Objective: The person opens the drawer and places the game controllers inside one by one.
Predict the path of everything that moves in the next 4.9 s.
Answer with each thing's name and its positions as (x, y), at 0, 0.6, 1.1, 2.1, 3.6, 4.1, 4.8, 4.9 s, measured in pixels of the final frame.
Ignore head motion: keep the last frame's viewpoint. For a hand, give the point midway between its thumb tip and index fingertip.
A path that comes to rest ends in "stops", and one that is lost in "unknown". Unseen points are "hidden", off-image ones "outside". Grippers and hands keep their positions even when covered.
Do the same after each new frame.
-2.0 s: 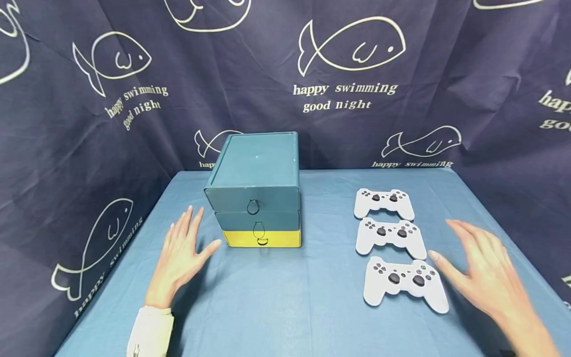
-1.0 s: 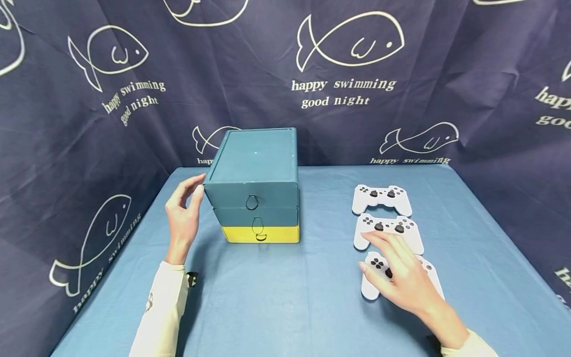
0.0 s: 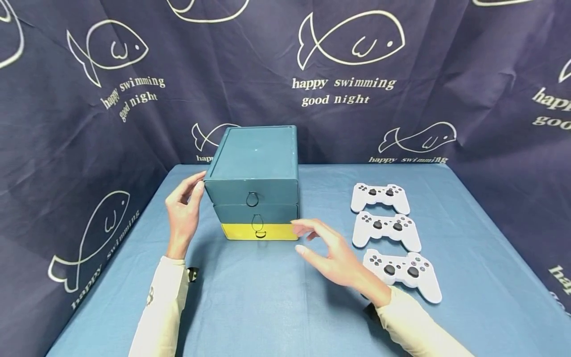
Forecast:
teal plastic drawer with ring pull: (252, 191) (252, 191) (252, 191) (251, 190) (247, 217) (245, 227) (243, 238) (243, 239)
right hand: (299, 237) (272, 218) (258, 209) (250, 209) (246, 246) (246, 259) (245, 275) (245, 276)

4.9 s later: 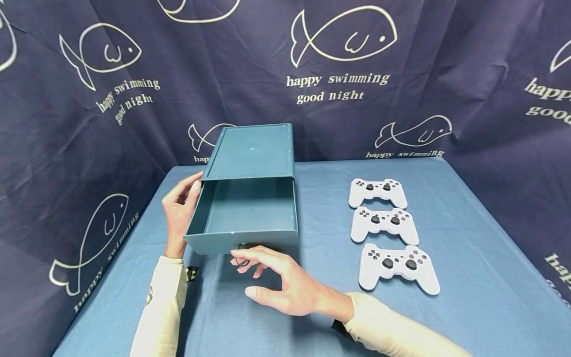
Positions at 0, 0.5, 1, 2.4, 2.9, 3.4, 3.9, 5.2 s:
right hand: (243, 274) (244, 275) (260, 277) (362, 236) (398, 218) (423, 200) (420, 192) (405, 187)

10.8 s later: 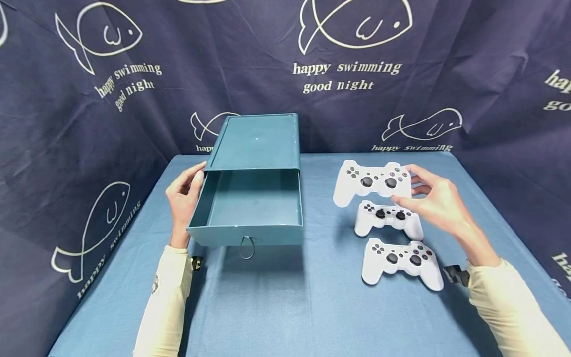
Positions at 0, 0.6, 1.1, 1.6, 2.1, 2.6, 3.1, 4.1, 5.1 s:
white game controller: (373, 180) (357, 178) (332, 173) (307, 170) (290, 172) (278, 173) (267, 176) (256, 183) (252, 192)
right hand: (402, 184) (387, 180) (364, 173) (341, 170) (323, 173) (310, 175) (300, 176) (286, 180) (276, 191)

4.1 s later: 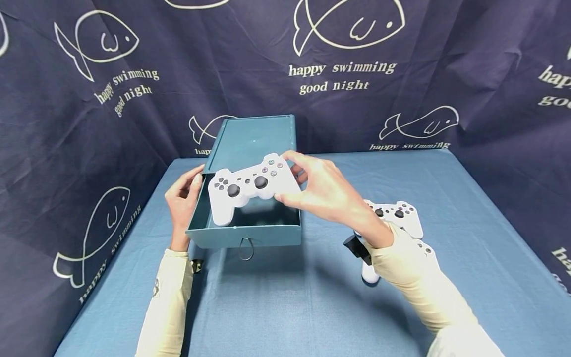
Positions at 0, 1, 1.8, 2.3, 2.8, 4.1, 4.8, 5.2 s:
white game controller: (252, 184) (248, 194) (248, 197) (249, 198) (242, 209) stops
right hand: (282, 181) (273, 192) (271, 196) (271, 196) (275, 190) (266, 267) (255, 267) (249, 265)

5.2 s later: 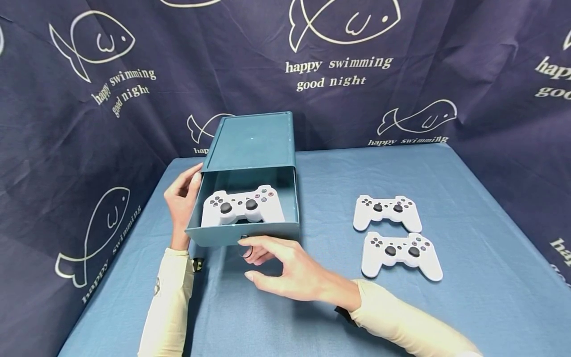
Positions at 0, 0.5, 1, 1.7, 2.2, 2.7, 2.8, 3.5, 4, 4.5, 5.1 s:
teal plastic drawer with ring pull: (243, 232) (243, 232) (243, 230) (245, 212) (247, 198) (248, 188) (248, 187) (249, 179) stops
right hand: (248, 262) (244, 264) (244, 261) (246, 239) (246, 222) (247, 210) (247, 208) (249, 197) (248, 198) (264, 207) (270, 223)

